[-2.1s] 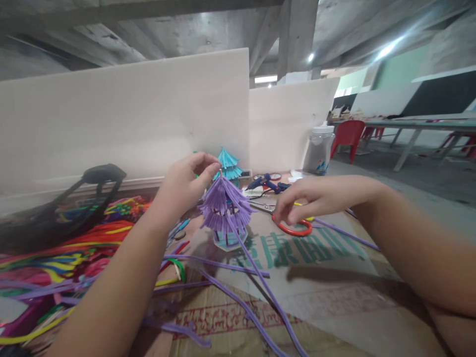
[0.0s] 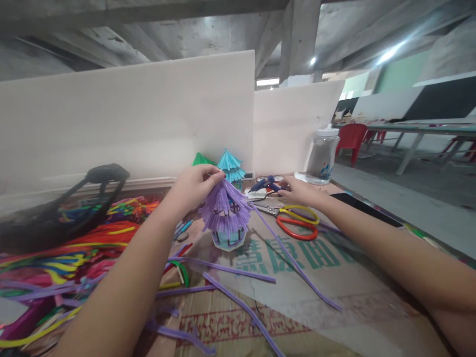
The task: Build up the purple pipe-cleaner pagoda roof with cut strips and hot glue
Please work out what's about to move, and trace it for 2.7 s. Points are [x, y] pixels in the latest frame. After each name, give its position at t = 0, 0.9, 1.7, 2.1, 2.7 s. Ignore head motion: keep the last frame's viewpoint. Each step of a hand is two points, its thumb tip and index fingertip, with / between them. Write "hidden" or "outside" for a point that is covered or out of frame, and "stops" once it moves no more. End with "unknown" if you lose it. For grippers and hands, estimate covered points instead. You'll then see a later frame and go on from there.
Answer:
blue hot glue gun: [268, 183] [271, 171] [254, 188] [257, 188] [255, 194]
right hand: [276, 193]/[277, 189] [268, 181]/[270, 180] [263, 200]/[262, 191] [264, 203]/[265, 193] [257, 208]/[256, 196]

